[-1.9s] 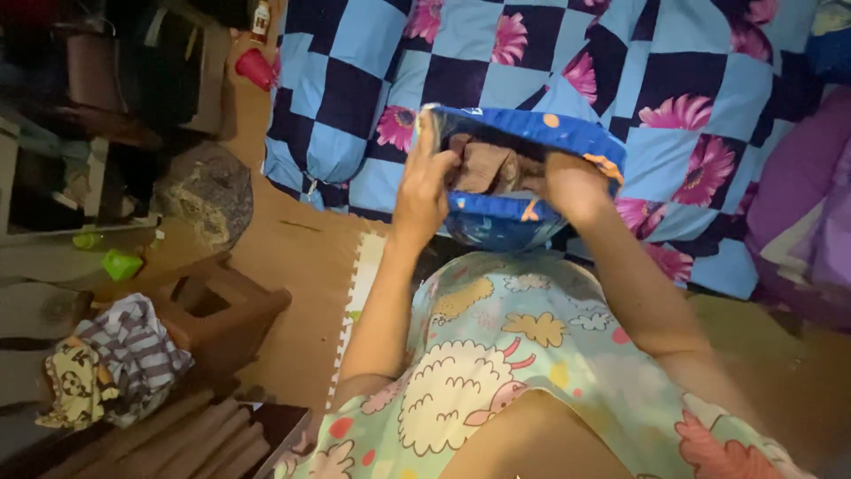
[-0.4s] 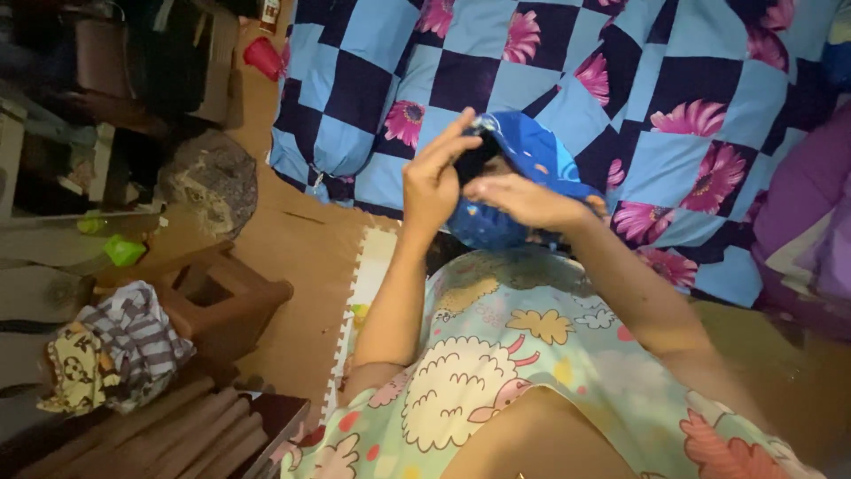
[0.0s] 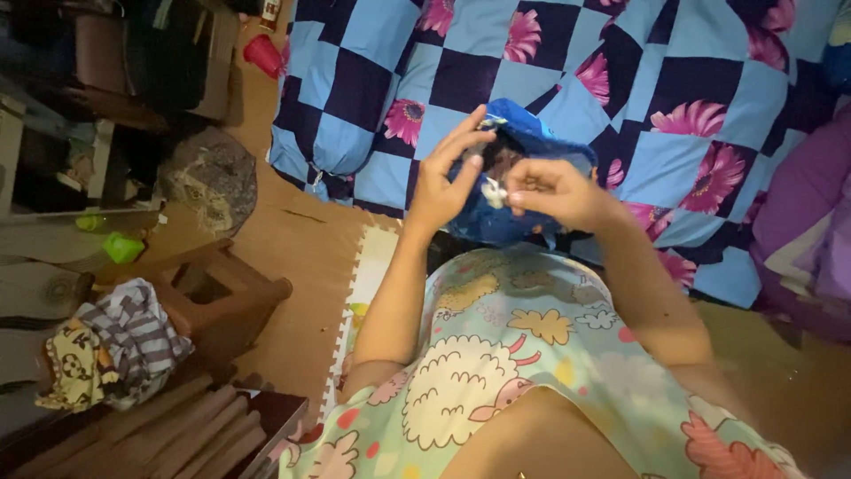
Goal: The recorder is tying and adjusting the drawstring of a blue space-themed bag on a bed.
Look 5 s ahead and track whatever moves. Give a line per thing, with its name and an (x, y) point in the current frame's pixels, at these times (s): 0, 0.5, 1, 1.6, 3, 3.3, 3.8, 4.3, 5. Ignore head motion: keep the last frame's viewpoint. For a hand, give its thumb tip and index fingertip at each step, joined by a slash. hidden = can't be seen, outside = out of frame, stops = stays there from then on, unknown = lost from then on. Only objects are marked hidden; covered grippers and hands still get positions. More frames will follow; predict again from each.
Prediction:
left hand: (474, 162)/(489, 136) (484, 155)/(488, 140) (526, 192)/(528, 152) (523, 170)/(526, 150) (491, 164)/(494, 169) (490, 162)/(494, 167) (494, 167)/(496, 171) (492, 163)/(488, 186) (506, 182)/(507, 185)
right hand: (512, 201)/(510, 198) (501, 196)/(502, 174) (528, 168)/(521, 161) (539, 157)/(530, 156) (540, 173)/(540, 156) (531, 184)/(533, 171) (499, 216)/(506, 204) (530, 182)/(530, 168) (502, 191)/(504, 165)

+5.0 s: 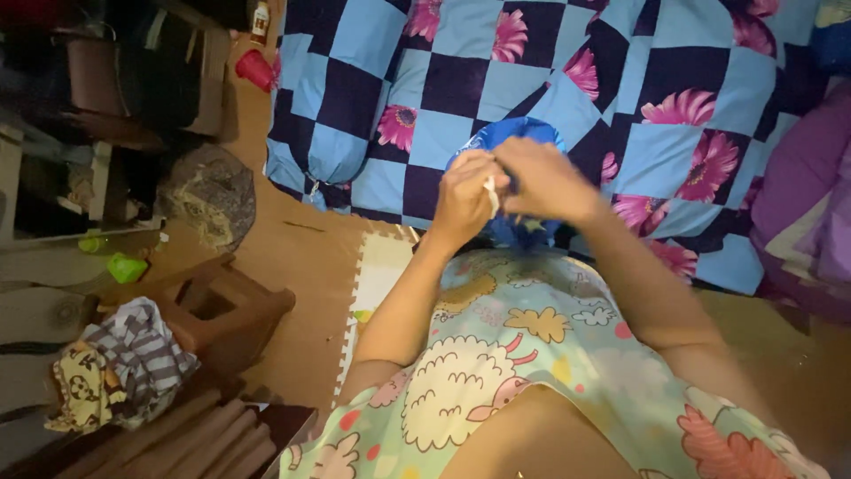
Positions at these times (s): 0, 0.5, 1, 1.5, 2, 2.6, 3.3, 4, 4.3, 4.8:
blue space-themed drawstring bag: (516, 181) (534, 176) (529, 181) (530, 176) (525, 181) (524, 178) (521, 180) stops
left hand: (498, 181)/(499, 184) (507, 187)/(492, 191) (503, 184)/(489, 184) (505, 187)/(492, 190) (495, 179)/(486, 180) (511, 192)/(503, 187) (506, 190)/(491, 187) stops
right hand: (496, 190)/(497, 164) (613, 104)/(615, 76) (563, 152)/(556, 112) (588, 135)/(581, 122) (560, 152)/(554, 142) (578, 134)/(580, 128) (570, 143)/(573, 135) (521, 192)/(517, 163) (562, 144)/(565, 129) (523, 183)/(516, 158)

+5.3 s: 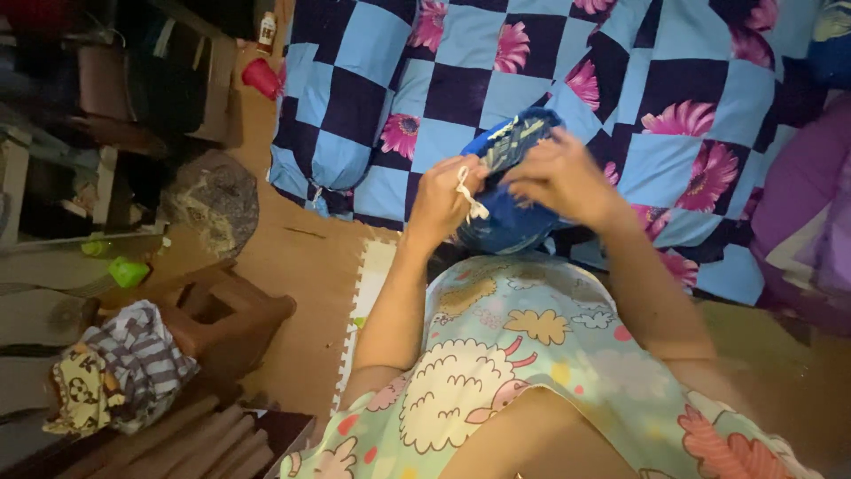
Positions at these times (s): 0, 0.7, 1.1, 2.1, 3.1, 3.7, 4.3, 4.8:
left hand: (484, 169)/(473, 180) (483, 174)/(476, 183) (469, 166)/(467, 186) (473, 178)/(466, 201) (503, 204)/(488, 185) (487, 186)/(482, 177) (450, 146)/(466, 167) (463, 163)/(475, 186)
right hand: (519, 191)/(514, 177) (528, 180)/(522, 169) (515, 197)/(517, 185) (523, 150)/(521, 137) (508, 205)/(504, 188) (509, 191)/(509, 178) (499, 186)/(506, 170) (479, 199)/(479, 162)

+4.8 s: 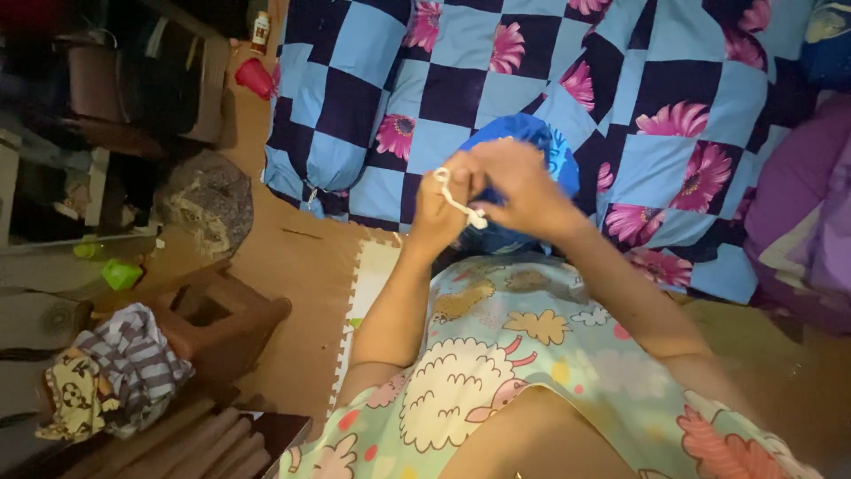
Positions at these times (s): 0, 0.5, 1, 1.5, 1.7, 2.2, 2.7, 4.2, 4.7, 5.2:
left hand: (460, 165)/(472, 188) (484, 182)/(471, 171) (489, 183)/(470, 186) (477, 173)/(462, 163) (480, 169)/(464, 161) (479, 175)/(470, 160) (488, 171)/(474, 162) (492, 174)/(482, 169) (484, 169)/(479, 169) (459, 155)/(470, 173)
right hand: (477, 201)/(476, 164) (500, 183)/(509, 165) (498, 187)/(495, 170) (518, 163)/(515, 145) (554, 141)/(548, 117) (520, 165)/(522, 155) (510, 207)/(524, 155) (509, 170)/(507, 148) (503, 176)/(504, 165) (490, 188)/(488, 168)

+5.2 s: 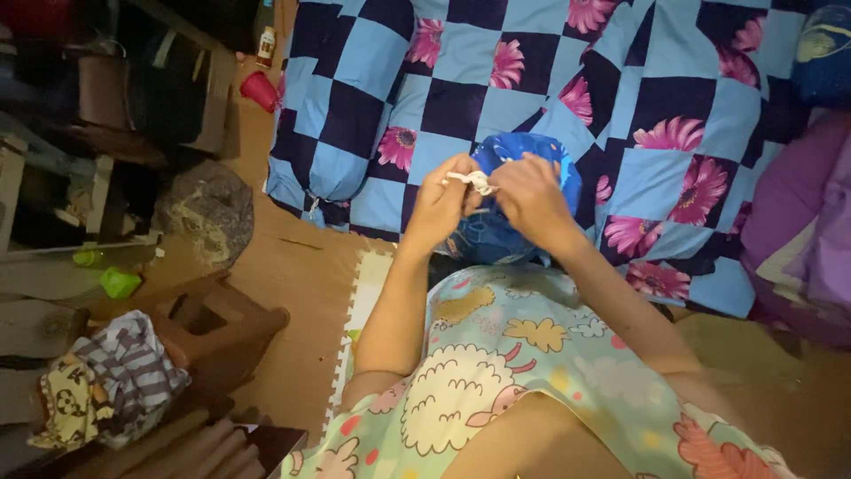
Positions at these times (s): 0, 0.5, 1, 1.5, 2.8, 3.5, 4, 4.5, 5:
left hand: (462, 165)/(472, 183) (438, 155)/(456, 175) (457, 185)/(456, 175) (498, 207)/(501, 179) (497, 215)/(481, 203) (496, 212)/(484, 197) (499, 218)/(485, 202) (499, 194)/(480, 167) (494, 188)/(489, 184)
right hand: (491, 198)/(490, 178) (481, 226)/(490, 200) (538, 168)/(537, 157) (505, 205)/(504, 193) (561, 142)/(559, 132) (520, 172)/(511, 155) (507, 187)/(506, 171) (526, 171)/(515, 160) (549, 161)/(551, 154)

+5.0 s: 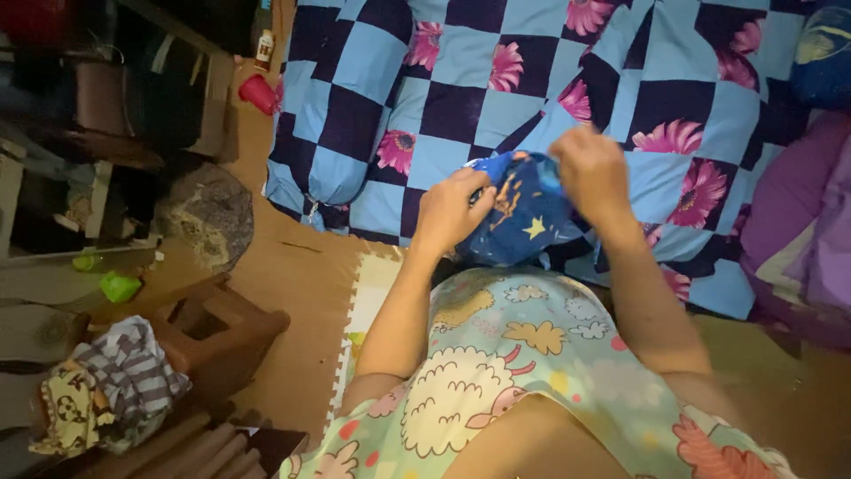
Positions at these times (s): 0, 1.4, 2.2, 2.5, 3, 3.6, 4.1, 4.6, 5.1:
left hand: (494, 190)/(489, 187) (493, 178)/(486, 177) (491, 182)/(486, 178) (493, 184)/(486, 183) (496, 185)/(487, 184) (495, 180)/(486, 179) (491, 180)/(483, 178) (471, 193)/(462, 176) (487, 197)/(479, 188)
right hand: (548, 164)/(550, 157) (544, 158)/(529, 133) (544, 155)/(541, 131) (539, 167)/(534, 153) (545, 163)/(545, 150) (525, 169)/(524, 150) (552, 150)/(550, 140) (557, 139)/(560, 132) (522, 176)/(521, 167)

